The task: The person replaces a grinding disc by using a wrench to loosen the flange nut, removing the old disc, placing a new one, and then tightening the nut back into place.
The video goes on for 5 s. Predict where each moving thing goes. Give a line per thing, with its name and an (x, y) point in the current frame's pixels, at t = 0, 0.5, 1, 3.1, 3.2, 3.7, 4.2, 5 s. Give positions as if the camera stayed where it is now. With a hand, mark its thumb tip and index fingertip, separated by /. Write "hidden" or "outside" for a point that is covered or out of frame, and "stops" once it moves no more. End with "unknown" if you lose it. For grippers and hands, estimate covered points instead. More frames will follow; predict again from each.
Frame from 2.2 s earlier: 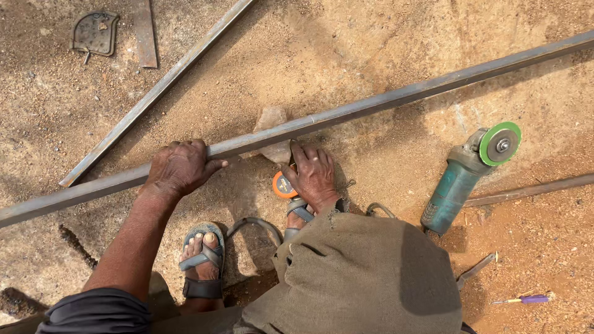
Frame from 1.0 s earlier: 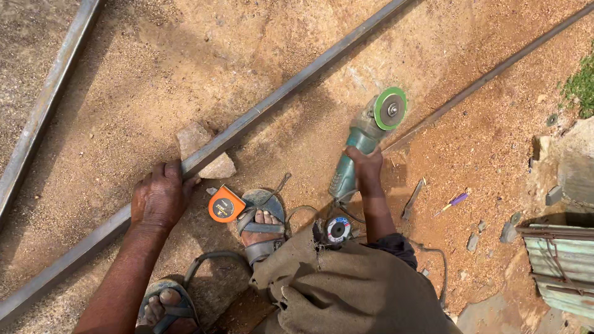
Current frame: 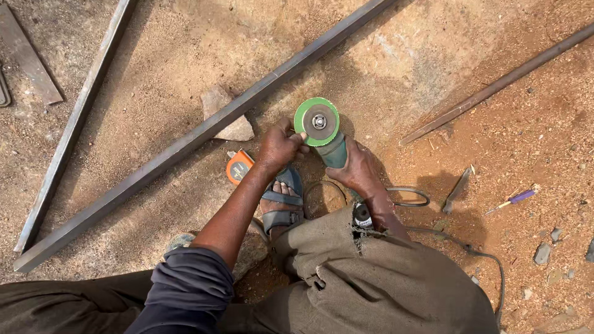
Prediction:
teal angle grinder: (331, 148) (331, 150) (320, 143) (329, 140) (329, 140) (329, 140) (329, 140) (365, 124)
flat metal pin wrench: (458, 189) (458, 189) (458, 189) (497, 216) (487, 201) (520, 211) (354, 157) (399, 249)
green grinding disc: (316, 122) (321, 123) (319, 126) (314, 103) (314, 103) (314, 103) (314, 103) (381, 87)
metal flange nut: (319, 122) (324, 122) (323, 128) (315, 104) (315, 104) (315, 104) (315, 104) (383, 90)
left hand: (305, 133)/(302, 127) (313, 138)/(310, 135) (317, 126)/(305, 125) unknown
right hand: (326, 171)/(343, 135) (326, 172)/(342, 141) (302, 144)/(340, 98) (471, 227)/(488, 227) (463, 213)/(485, 213) (539, 227)/(544, 223) (357, 111)/(361, 101) (352, 139)/(387, 115)

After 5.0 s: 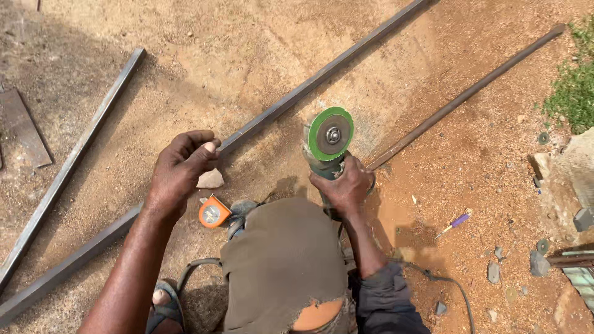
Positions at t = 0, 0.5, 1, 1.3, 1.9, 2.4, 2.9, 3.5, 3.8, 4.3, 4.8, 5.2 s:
teal angle grinder: (326, 165) (340, 227) (418, 223) (425, 221) (392, 240) (392, 244) (342, 263) (288, 253) (301, 257) (300, 263) (306, 268) (303, 274)
flat metal pin wrench: (357, 243) (413, 323) hidden hidden hidden hidden hidden outside (360, 322) (392, 306) (391, 303) (388, 293)
green grinding disc: (331, 134) (380, 192) (489, 193) (482, 183) (464, 201) (461, 201) (419, 241) (308, 209) (286, 189) (291, 203) (307, 212) (304, 213)
metal flange nut: (333, 135) (392, 196) hidden hidden hidden hidden hidden (314, 212) (289, 194) (292, 205) (311, 221) (308, 226)
left hand: (213, 147)/(214, 138) outside/(365, 239) outside/(328, 316) outside/(316, 311) outside/(308, 320) outside outside/(311, 283) outside/(302, 244) outside/(287, 230) (231, 297)/(284, 242) outside/(278, 251) outside/(281, 264)
right hand: (312, 173)/(336, 151) (350, 330)/(407, 268) (410, 275)/(382, 241) (410, 266)/(389, 238) (430, 290)/(417, 251) (443, 276)/(399, 241) (383, 325)/(394, 271) outside (321, 311)/(363, 251) (359, 301)/(359, 253) (362, 291)/(363, 265) (362, 279)/(363, 258)

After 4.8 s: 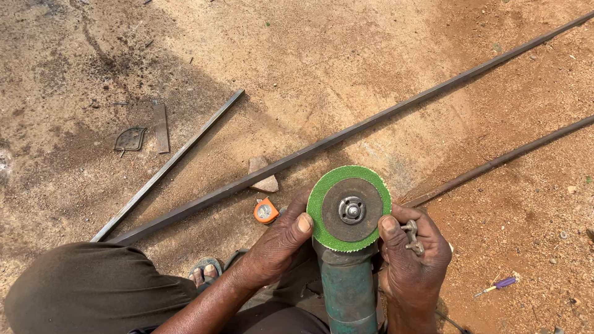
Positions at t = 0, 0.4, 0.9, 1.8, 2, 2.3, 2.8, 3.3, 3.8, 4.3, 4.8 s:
teal angle grinder: (346, 264) (349, 265) (342, 262) (337, 247) (338, 246) (339, 246) (338, 259) (335, 266) (332, 263) (331, 266) (336, 267)
flat metal pin wrench: (412, 238) (411, 237) (399, 236) (464, 213) (414, 163) (427, 166) (446, 189) (391, 193) (391, 228) (387, 244) (400, 245)
green grinding disc: (349, 209) (350, 209) (335, 207) (336, 195) (338, 191) (350, 190) (354, 199) (354, 202) (351, 204) (352, 212) (367, 213)
metal flange nut: (352, 210) (354, 210) (338, 208) (338, 196) (340, 192) (353, 191) (359, 200) (359, 203) (362, 207) (364, 219) (380, 220)
left hand: (303, 218)/(329, 189) (313, 221)/(331, 192) (323, 207)/(324, 179) (346, 257)/(320, 175) (346, 251)/(321, 176) (339, 247)/(324, 183) (344, 256)/(323, 185) (342, 259)/(324, 186) (339, 261)/(323, 183) (344, 266)/(328, 187) (354, 267)/(327, 187)
right hand: (388, 224)/(390, 212) (389, 223)/(390, 212) (379, 223)/(381, 210) (430, 205)/(421, 192) (386, 176)/(383, 168) (390, 178)/(388, 178) (444, 210)/(427, 171) (400, 205)/(386, 171) (391, 256)/(393, 216) (397, 269)/(415, 250) (416, 257)/(405, 295)

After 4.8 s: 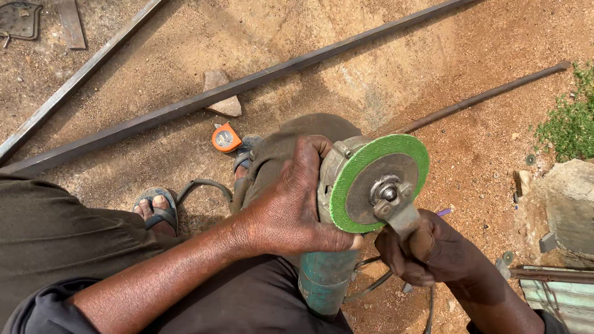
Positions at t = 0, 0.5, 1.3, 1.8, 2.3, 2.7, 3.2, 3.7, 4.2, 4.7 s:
teal angle grinder: (334, 241) (340, 220) (352, 206) (349, 250) (348, 254) (345, 257) (341, 245) (338, 234) (340, 226) (348, 239)
flat metal pin wrench: (405, 221) (407, 248) (418, 261) (411, 286) (487, 185) (473, 171) (411, 247) (397, 214) (403, 189) (421, 177)
green grinding disc: (379, 184) (386, 197) (401, 206) (368, 206) (374, 198) (368, 198) (372, 194) (380, 169) (380, 164) (376, 180)
metal flange nut: (386, 191) (401, 220) (415, 232) (370, 214) (377, 204) (372, 203) (377, 199) (383, 177) (383, 171) (384, 185)
left hand: (354, 243)/(332, 146) (355, 245)/(340, 154) (362, 263)/(355, 152) (354, 260)/(341, 159) (358, 255)/(340, 158) (359, 256)/(339, 159) (368, 244)/(335, 160) (359, 232)/(332, 134) (366, 229)/(336, 133) (367, 243)/(337, 143)
right hand: (425, 239)/(400, 271) (411, 265)/(383, 275) (400, 291)/(403, 302) (393, 276)/(400, 258) (432, 196)/(425, 184) (432, 183)/(426, 173) (440, 251)/(412, 231) (405, 231)/(384, 222) (441, 181)/(409, 185) (481, 122)/(451, 121)

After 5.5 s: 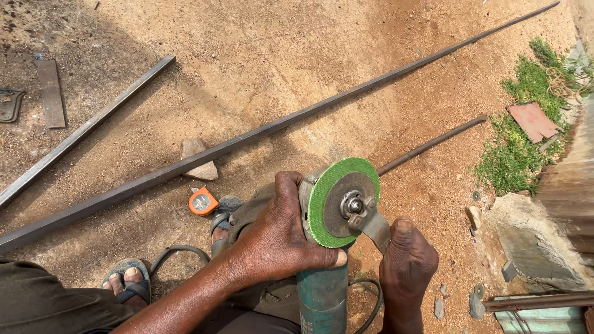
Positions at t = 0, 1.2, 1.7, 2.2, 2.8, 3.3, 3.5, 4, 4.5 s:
teal angle grinder: (323, 264) (333, 233) (315, 270) (313, 275) (308, 263) (306, 264) (307, 265) (309, 270) (314, 273)
flat metal pin wrench: (376, 229) (397, 191) (391, 233) (405, 211) (337, 255) (376, 212) (386, 194) (376, 231) (386, 241)
green grinding disc: (344, 202) (372, 151) (353, 209) (354, 217) (344, 199) (345, 198) (347, 199) (351, 204) (361, 215)
metal flange nut: (353, 205) (381, 157) (359, 214) (362, 221) (351, 205) (349, 199) (351, 200) (356, 207) (368, 222)
left hand: (343, 259)/(306, 184) (350, 219)/(329, 137) (332, 265)/(319, 173) (335, 276)/(326, 182) (322, 256)/(310, 180) (330, 259)/(307, 178) (331, 262)/(309, 179) (331, 266)/(311, 179) (337, 278)/(319, 185)
right hand: (406, 222)/(390, 244) (408, 220)/(391, 201) (414, 233)/(421, 217) (463, 190)/(418, 163) outside (391, 221)/(396, 198) (410, 196)/(402, 182) (382, 254)/(372, 244) (389, 253)/(396, 225)

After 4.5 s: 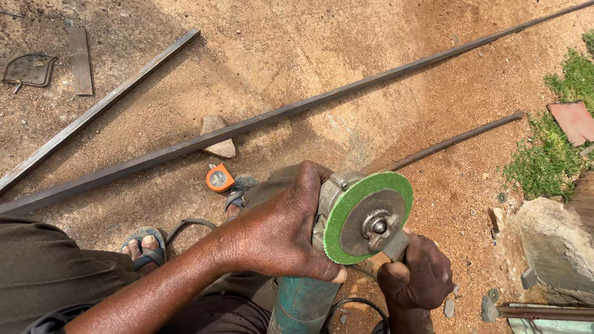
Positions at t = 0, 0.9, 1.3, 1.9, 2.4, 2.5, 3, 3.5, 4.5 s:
teal angle grinder: (316, 274) (340, 237) (321, 242) (341, 238) (346, 244) (343, 241) (340, 235) stops
flat metal pin wrench: (394, 246) (423, 205) (450, 207) (411, 269) (391, 275) (391, 263) (395, 251) (390, 256) (388, 258)
green grinding disc: (368, 218) (398, 191) (365, 215) (383, 199) (386, 204) (385, 201) (378, 196) (380, 204) (379, 201)
metal flange nut: (377, 225) (414, 195) (374, 223) (390, 203) (393, 207) (393, 203) (387, 199) (385, 206) (383, 207)
left hand: (338, 281)/(327, 184) (363, 241)/(327, 168) (343, 266)/(318, 174) (367, 245)/(324, 176) (365, 245)/(324, 182) (363, 248)/(322, 183) (359, 247)/(321, 178) (360, 254)/(319, 181) (361, 269)/(317, 179)
right hand: (396, 259)/(406, 230) (433, 213)/(406, 199) (460, 236)/(432, 215) (427, 280)/(398, 293) (405, 278)/(374, 286) (402, 281)/(372, 287) (397, 281)/(379, 293) (388, 289)/(370, 303) (391, 294)/(360, 314)

